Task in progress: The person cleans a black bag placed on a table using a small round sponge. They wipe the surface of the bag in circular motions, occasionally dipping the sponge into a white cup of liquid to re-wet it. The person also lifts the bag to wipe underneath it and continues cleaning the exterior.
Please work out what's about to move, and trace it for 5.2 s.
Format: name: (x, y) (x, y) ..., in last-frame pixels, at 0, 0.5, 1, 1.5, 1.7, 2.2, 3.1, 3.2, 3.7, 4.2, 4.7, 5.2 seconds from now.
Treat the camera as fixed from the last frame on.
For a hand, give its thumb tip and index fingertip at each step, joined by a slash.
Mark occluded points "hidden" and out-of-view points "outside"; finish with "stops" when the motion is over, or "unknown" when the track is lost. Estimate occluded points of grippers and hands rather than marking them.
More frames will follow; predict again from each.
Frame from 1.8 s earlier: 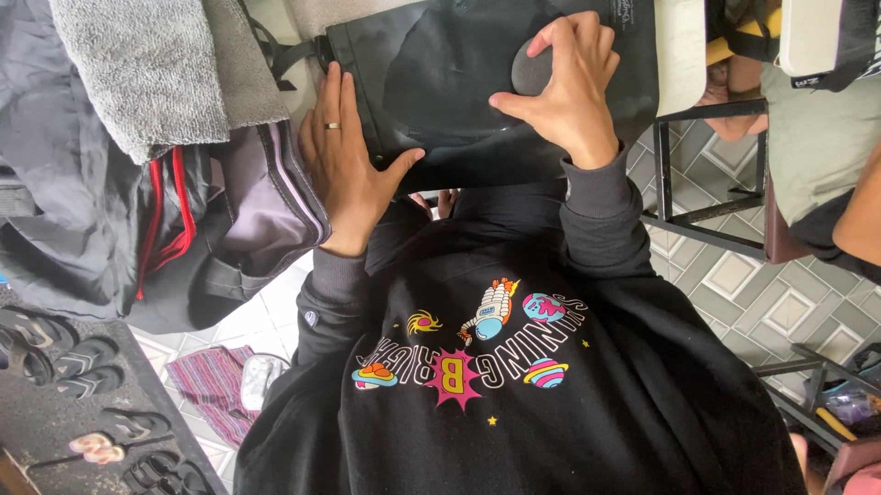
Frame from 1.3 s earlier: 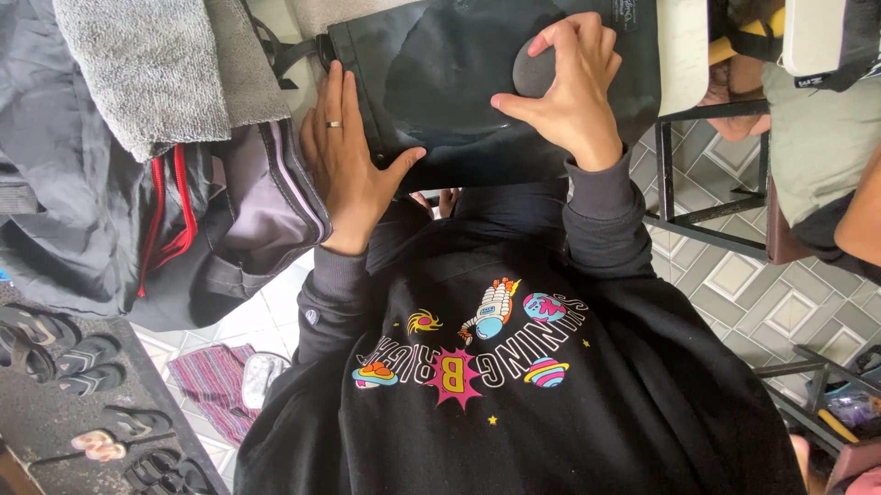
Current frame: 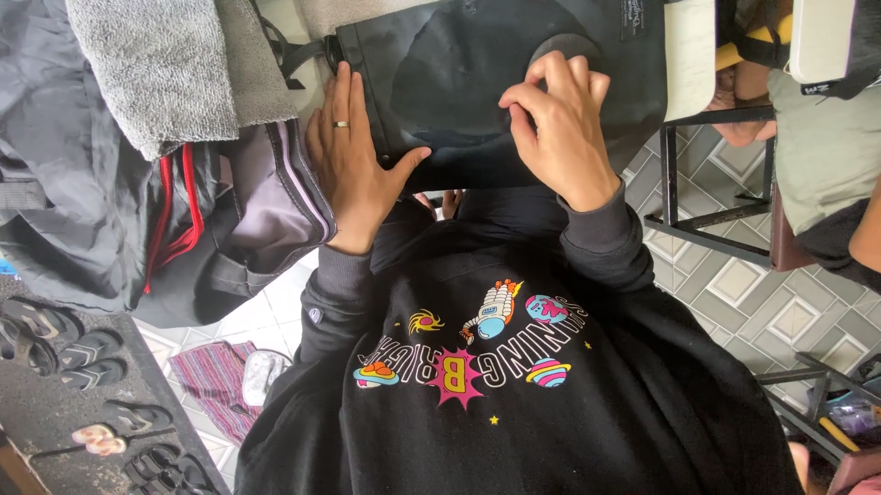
round dark gray sponge: (566, 73) (566, 73) (566, 73) (566, 73) (566, 73) (566, 73) (465, 92) (467, 111) (495, 19) (424, 78) (406, 98) (362, 45)
left hand: (430, 146)/(355, 76) (429, 146)/(356, 77) (429, 147)/(356, 76) (429, 147)/(356, 77) (429, 147)/(355, 76) (427, 145)/(355, 72) (430, 149)/(361, 71) (431, 150)/(360, 70) (430, 150)/(359, 66) (426, 163)/(350, 61) (427, 140)/(318, 58) (427, 147)/(321, 63)
right hand: (517, 106)/(503, 109) (504, 92)/(506, 97) (500, 94)/(504, 97) (523, 92)/(512, 112) (522, 114)/(530, 141) (451, 203)/(452, 202) (461, 121)/(451, 83) (467, 136)/(452, 100) (494, 48)/(484, 10) (430, 109)/(413, 70) (409, 122)/(387, 91) (387, 65)/(342, 23)

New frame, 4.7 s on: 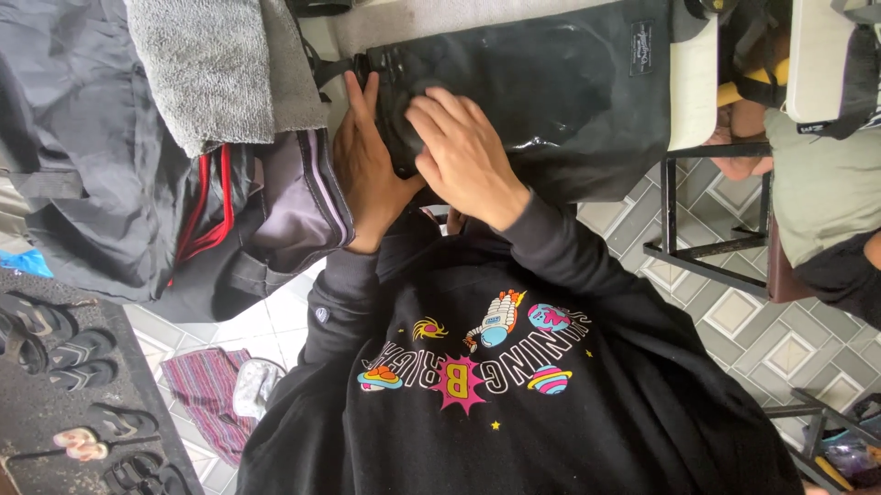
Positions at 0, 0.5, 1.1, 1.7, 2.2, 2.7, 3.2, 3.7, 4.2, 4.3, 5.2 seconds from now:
round dark gray sponge: (428, 118) (389, 68) (409, 120) (423, 161) (436, 162) (424, 161) (618, 143) (463, 166) (688, 129) (687, 125) (643, 84)
left hand: (442, 158)/(349, 78) (442, 164)/(351, 82) (443, 170)/(347, 79) (426, 157)/(362, 80) (426, 172)/(375, 85) (380, 159)/(378, 81) (427, 183)/(380, 81) (423, 170)/(383, 80) (428, 179)/(386, 79) stops
right hand: (428, 140)/(409, 111) (411, 87)/(373, 47) (421, 132)/(397, 125) (432, 173)/(411, 172) (443, 176)/(418, 169) (421, 179)/(405, 172) (606, 157)/(586, 147) (450, 189)/(437, 174) (668, 152)/(663, 128) (672, 147)/(666, 121) (623, 106)/(616, 73)

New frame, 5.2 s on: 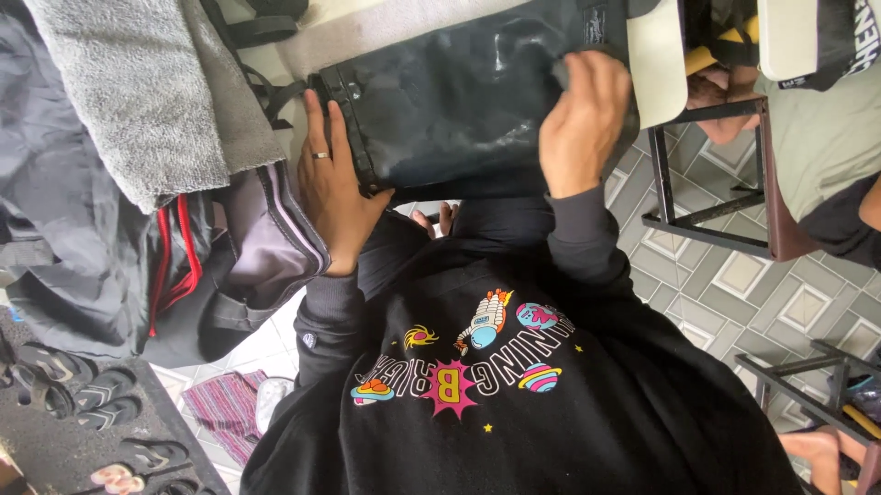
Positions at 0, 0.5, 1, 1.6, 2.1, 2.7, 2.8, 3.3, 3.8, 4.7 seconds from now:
round dark gray sponge: (588, 71) (559, 43) (433, 71) (453, 59) (385, 113) (392, 148) (424, 153) (577, 29) (603, 10) (608, 60)
right hand: (575, 94)/(563, 61) (568, 67)/(542, 33) (450, 86)/(414, 65) (460, 77)/(443, 40) (394, 125)/(364, 116) (412, 159)/(374, 158) (442, 164)/(405, 162) (586, 57)/(560, 21) (605, 34)/outside (605, 81)/(604, 47)

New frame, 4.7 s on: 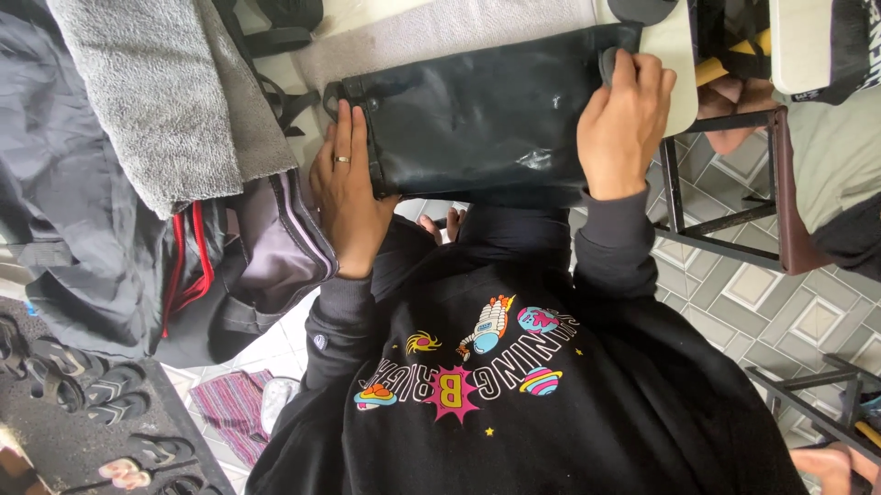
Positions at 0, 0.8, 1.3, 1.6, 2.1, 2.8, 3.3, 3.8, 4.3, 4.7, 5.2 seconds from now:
round dark gray sponge: (622, 70) (635, 92) (596, 141) (569, 157) (519, 173) (491, 183) (503, 176) (534, 173) (400, 214) (372, 175) (372, 134)
left hand: (398, 197)/(355, 111) (395, 195)/(358, 110) (393, 198)/(357, 110) (394, 196)/(358, 105) (393, 195)/(358, 103) (405, 199)/(357, 104) (402, 190)/(360, 105) (350, 141)/(351, 101) (349, 141)/(346, 103) (340, 142)/(342, 101) (340, 142)/(341, 102)
right hand: (619, 91)/(619, 57) (627, 107)/(628, 85) (579, 159)/(579, 129) (562, 175)/(551, 150) (516, 190)/(500, 169) (488, 197)/(472, 184) (502, 200)/(483, 177) (519, 193)/(503, 175) (386, 215)/(387, 216) (374, 188)/(362, 185) (394, 142)/(367, 156)

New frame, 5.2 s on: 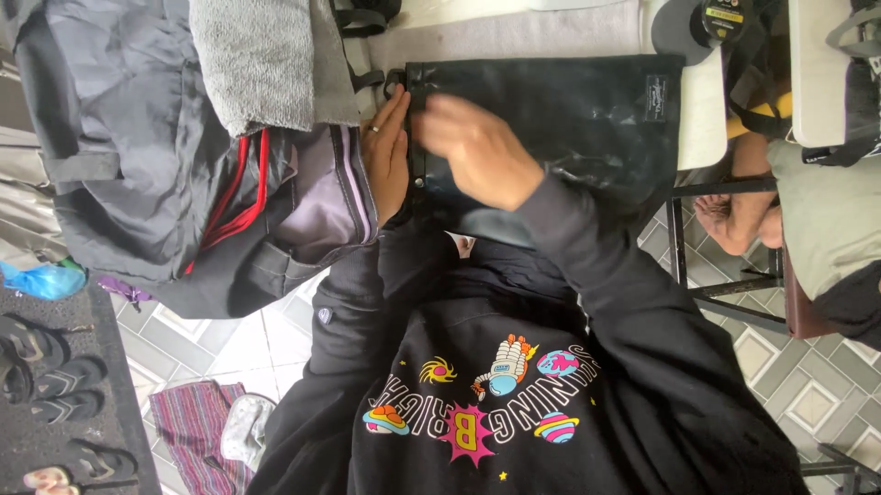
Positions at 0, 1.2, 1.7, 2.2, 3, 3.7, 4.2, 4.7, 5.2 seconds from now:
round dark gray sponge: (435, 121) (490, 164) (509, 103) (532, 91) (565, 100) (605, 144) (614, 131) (636, 111) (537, 145)
right hand: (455, 131)/(426, 141) (510, 173)/(476, 182) (526, 118)/(489, 113) (550, 106)/(513, 97) (587, 113)/(550, 104) (612, 153)/(584, 145) (632, 153)/(596, 125) (646, 126)/(617, 102) (549, 162)/(520, 142)

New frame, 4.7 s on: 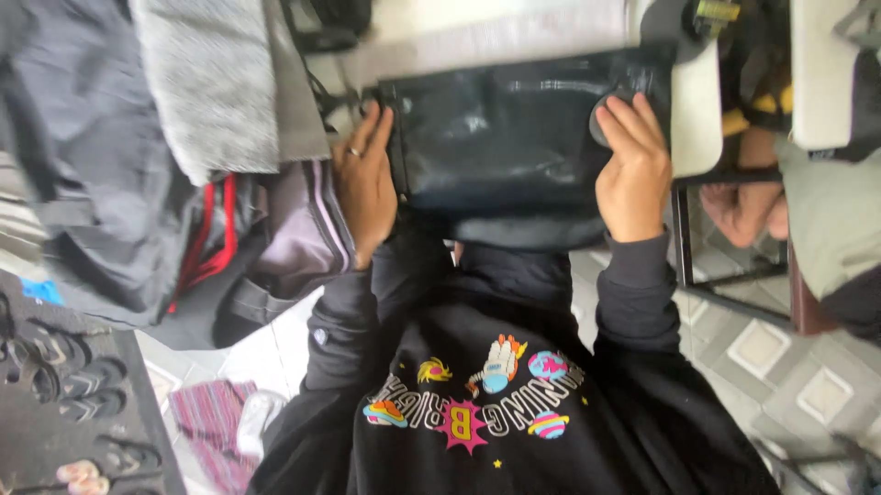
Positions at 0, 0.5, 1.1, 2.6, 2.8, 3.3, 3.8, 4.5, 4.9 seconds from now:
round dark gray sponge: (618, 121) (516, 159) (438, 134) (506, 86) (459, 138) (630, 166) (672, 179) (665, 103) (666, 183)
right hand: (628, 137)/(598, 111) (529, 176)/(498, 156) (450, 146)/(418, 136) (511, 114)/(487, 84) (468, 154)/(439, 146) (616, 184)/(603, 161) (658, 196)/(648, 168) (663, 122)/(651, 91) (667, 199)/(651, 169)

